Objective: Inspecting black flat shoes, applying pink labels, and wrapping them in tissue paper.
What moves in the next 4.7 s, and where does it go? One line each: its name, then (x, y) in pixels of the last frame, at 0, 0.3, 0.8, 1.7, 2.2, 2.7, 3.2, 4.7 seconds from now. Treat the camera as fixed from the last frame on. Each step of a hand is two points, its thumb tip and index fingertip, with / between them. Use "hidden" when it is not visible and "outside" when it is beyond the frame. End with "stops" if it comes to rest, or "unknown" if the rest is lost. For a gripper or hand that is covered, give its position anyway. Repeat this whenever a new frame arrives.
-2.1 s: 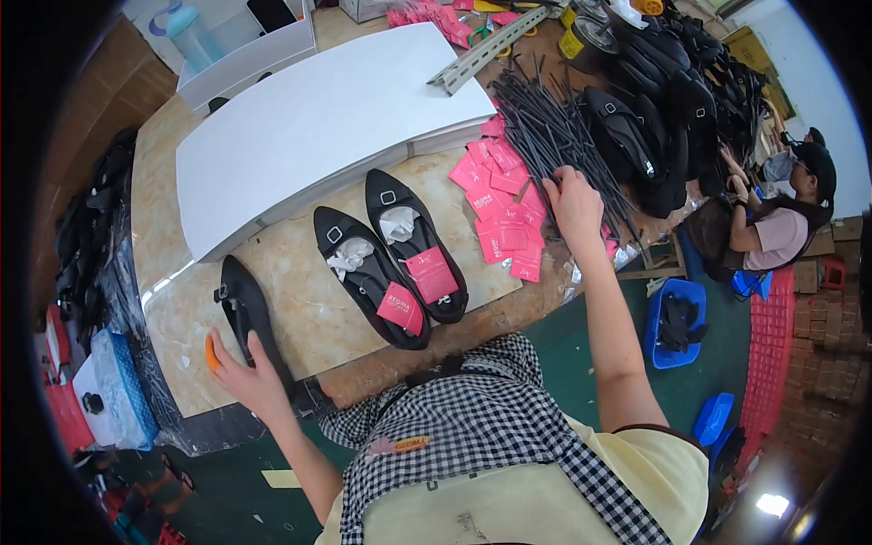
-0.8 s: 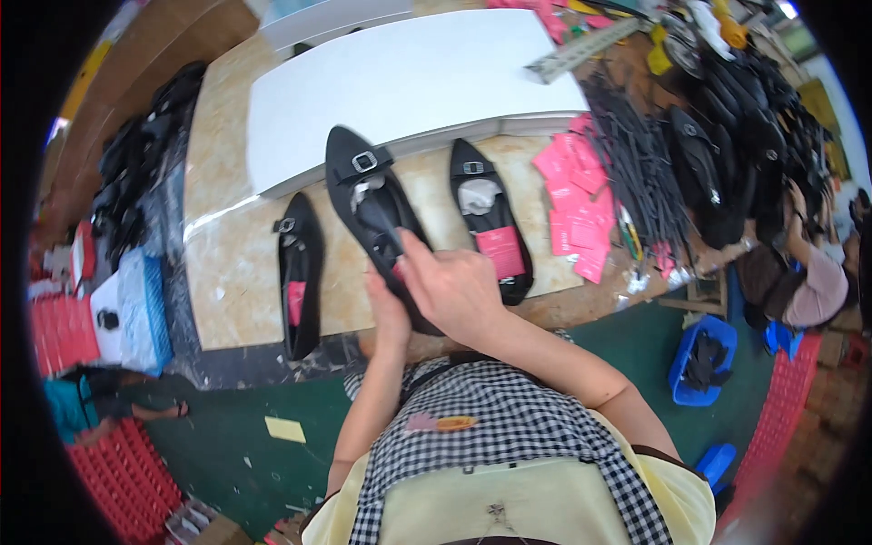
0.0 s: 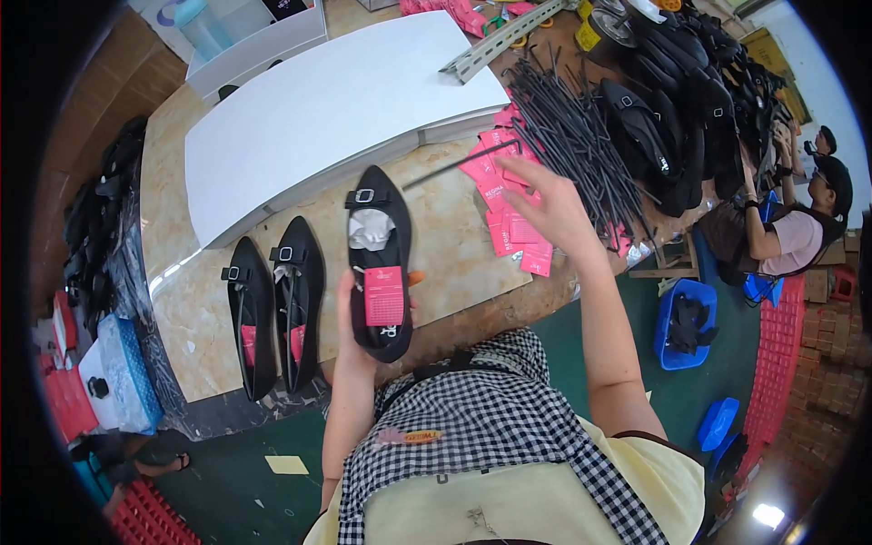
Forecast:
black flat shoe with buckle: (251, 317) (251, 317) (251, 317) (251, 317) (164, 286) hidden hidden hidden
black flat shoe with buckle: (298, 302) (298, 302) (298, 302) (297, 293) (188, 285) hidden hidden hidden
black flat shoe with buckle: (379, 263) (328, 272) (318, 256) (327, 300) (199, 278) hidden hidden hidden
black flat shoe with buckle: hidden hidden hidden hidden hidden hidden (713, 110) (434, 276)
thin black plastic stick: (461, 162) (435, 155) (360, 276) hidden hidden hidden hidden hidden
left hand: (343, 272)/(398, 269) (290, 296)/(359, 287) (307, 286)/(342, 265) (330, 329)/(303, 305) (188, 330)/(180, 319) (242, 119)/(245, 95) (257, 242)/(247, 213) (396, 326)/(387, 299)
right hand: (516, 194)/(503, 161) (488, 154)/(489, 144) (419, 308)/(391, 276) (415, 286)/(397, 247) (477, 255)/(462, 234) (702, 187)/(714, 172) (726, 137)/(729, 133) (534, 168)/(536, 166)

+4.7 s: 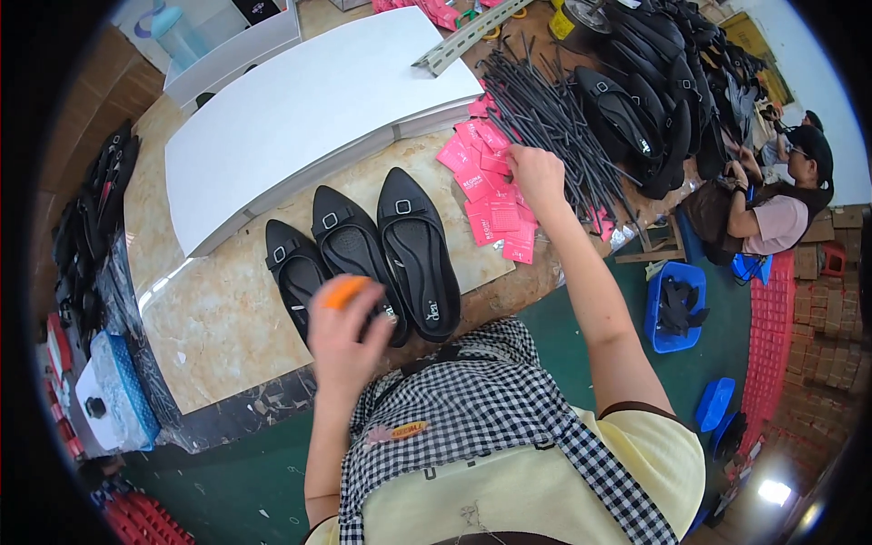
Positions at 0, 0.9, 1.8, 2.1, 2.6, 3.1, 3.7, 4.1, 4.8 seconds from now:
left hand: (380, 323)/(369, 296) (403, 311)/(393, 292) (396, 312)/(388, 292) (398, 311)/(388, 291) (387, 286)/(379, 296) (385, 281)/(390, 279) (389, 282)/(388, 280) (392, 284)/(390, 280) (396, 285)/(394, 283)
right hand: (509, 155)/(511, 154) (426, 252)/(420, 246) (410, 267)/(401, 260) (411, 269)/(402, 264) (416, 274)/(411, 263) (426, 269)/(418, 260) (411, 280)/(401, 274) (408, 276)/(406, 272) (406, 283)/(407, 280)

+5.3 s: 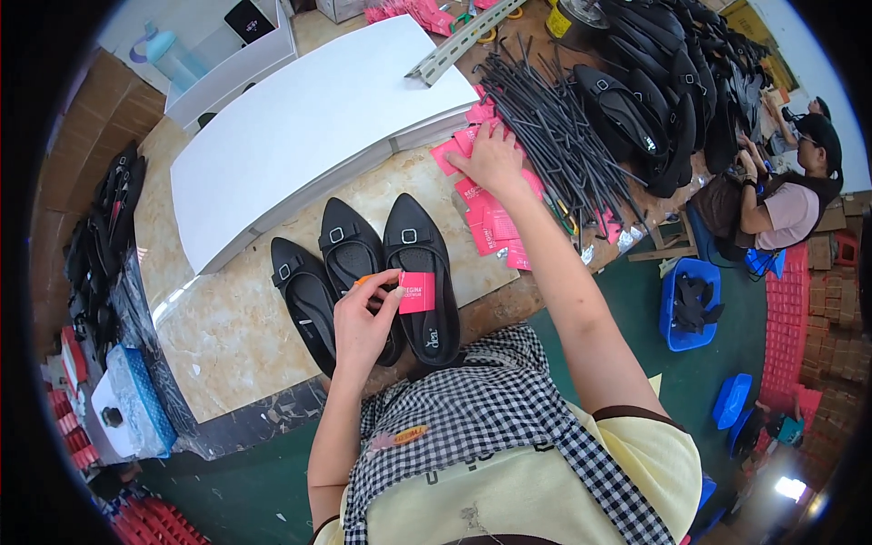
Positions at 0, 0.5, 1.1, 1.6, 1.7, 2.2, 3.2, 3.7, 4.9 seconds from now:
pink label tag: hidden hidden hidden hidden hidden hidden (411, 224) (388, 289) (384, 306)
left hand: (400, 293)/(396, 273) (399, 294)/(395, 275) (397, 295)/(394, 275) (394, 296)/(387, 269) (385, 298)/(373, 272) (357, 316)/(350, 307) (352, 301)/(347, 307) (336, 291)/(343, 294) (347, 298)/(347, 295)
right hand: (467, 151)/(495, 121) (520, 132)/(515, 122) (512, 156)/(507, 146) (428, 176)/(429, 172) (431, 170)/(430, 166) (458, 166)/(447, 156) (366, 280)/(365, 276) (377, 318)/(374, 311) (355, 291)/(359, 285)

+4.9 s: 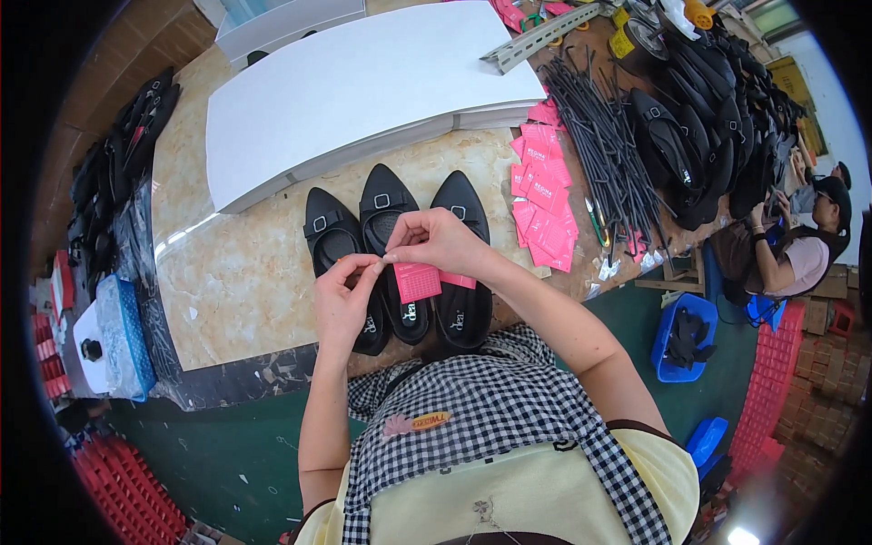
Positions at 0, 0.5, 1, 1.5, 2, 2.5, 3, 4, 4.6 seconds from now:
pink label tag: hidden hidden hidden hidden hidden hidden (392, 245) hidden (350, 307)
left hand: (377, 265)/(377, 262) (377, 263)/(378, 261) (378, 261)/(380, 257) (343, 265)/(341, 255) (320, 288)/(313, 276) (339, 308)/(335, 299) (332, 307)/(329, 296) (331, 295)/(334, 299) (326, 287)/(325, 274)
right hand: (390, 258)/(394, 253) (390, 257)/(395, 254) (389, 256)/(394, 253) (529, 144)/(524, 138) (594, 104)/(587, 104) (368, 246)/(361, 240) (343, 268)/(345, 268) (349, 288)/(349, 282) (344, 284)/(339, 280)

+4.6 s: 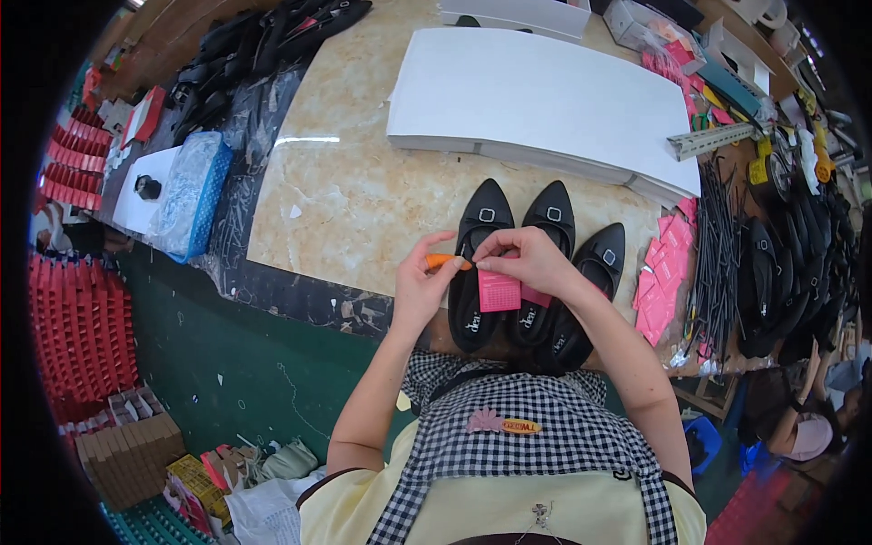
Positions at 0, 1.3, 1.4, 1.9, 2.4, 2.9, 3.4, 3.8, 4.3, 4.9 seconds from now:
black flat shoe with buckle: (478, 266) (504, 261) (516, 248) stops
black flat shoe with buckle: (586, 293) (593, 292) (613, 276) (629, 276) stops
pink label tag: (499, 289) (522, 268) stops
white tissue paper sheet: hidden hidden hidden (633, 162) (637, 284) (615, 256) (619, 246) stops
white tissue paper sheet: hidden hidden hidden hidden hidden hidden (554, 109) (628, 286) (614, 238) (555, 234)
left hand: (459, 259)/(462, 247) (476, 290)/(461, 258) (500, 232)/(479, 229) (617, 246)/(611, 229) (613, 245)/(622, 228) (609, 370)/(601, 322) (542, 96)/(547, 68) (636, 302)/(633, 290) (582, 312)/(580, 259) (583, 365)/(565, 303)
right hand: (482, 265)/(478, 259) (613, 282)/(629, 264) (618, 266)/(634, 247) (654, 300)/(670, 271) (603, 302)/(639, 254) (597, 265)/(605, 235) (628, 290)/(652, 254) (640, 292)/(610, 274) (614, 227)/(612, 206) (563, 220)/(582, 185)

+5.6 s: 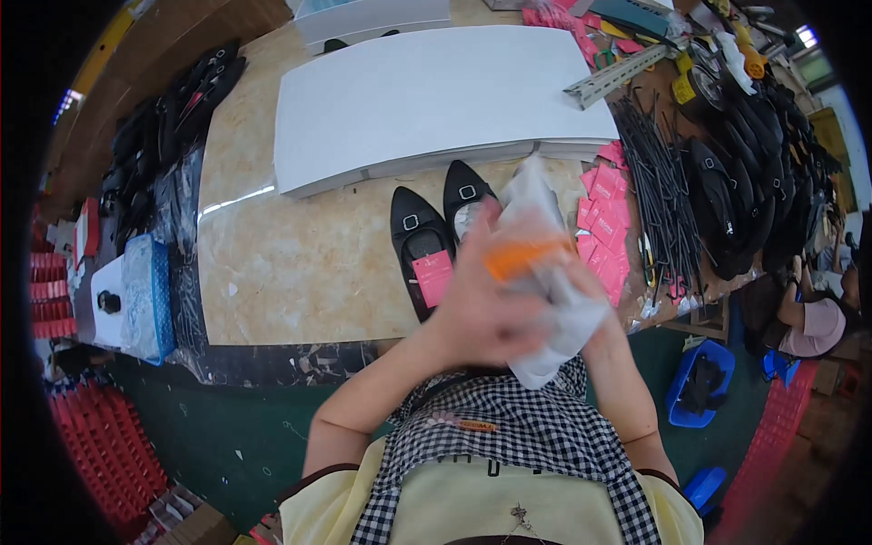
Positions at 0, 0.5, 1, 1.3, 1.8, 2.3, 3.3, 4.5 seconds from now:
black flat shoe with buckle: (424, 255) (424, 255) (424, 255) (424, 255) (424, 267) (410, 236) (326, 288) (326, 288)
black flat shoe with buckle: (466, 215) (466, 215) (466, 215) (466, 215) (466, 215) (466, 215) (474, 257) (415, 267)
thin black plastic stick: hidden hidden hidden hidden (608, 187) (437, 230) (319, 291) hidden
thin black plastic stick: hidden hidden hidden hidden hidden hidden (651, 199) (403, 270)
pink label tag: (490, 266) (490, 266) (490, 266) (490, 266) (490, 266) (486, 275) (478, 289) (428, 305)
pink label tag: (433, 277) (433, 277) (433, 277) (433, 277) (429, 301) (419, 276) (322, 311) (322, 311)
white tissue paper sheet: (469, 218) (469, 218) (469, 218) (469, 218) (469, 218) (469, 218) (462, 234) (402, 235)
white tissue paper sheet: (542, 270) (432, 228) (417, 245) (409, 240) (419, 226) (400, 197) hidden hidden
left hand: (541, 328)/(544, 308) (455, 303)/(442, 273) (482, 341)/(458, 311) (436, 322)/(416, 285) (377, 281)/(433, 275) (377, 273)/(421, 252) (443, 276)/(436, 249) (387, 284)/(412, 279)
right hand: (543, 265)/(518, 252) (442, 254)/(428, 212) (415, 251)/(411, 211) (485, 221)/(490, 190) (612, 224)/(616, 214) (474, 279)/(463, 256) (652, 224)/(657, 219) (504, 273)/(499, 252)

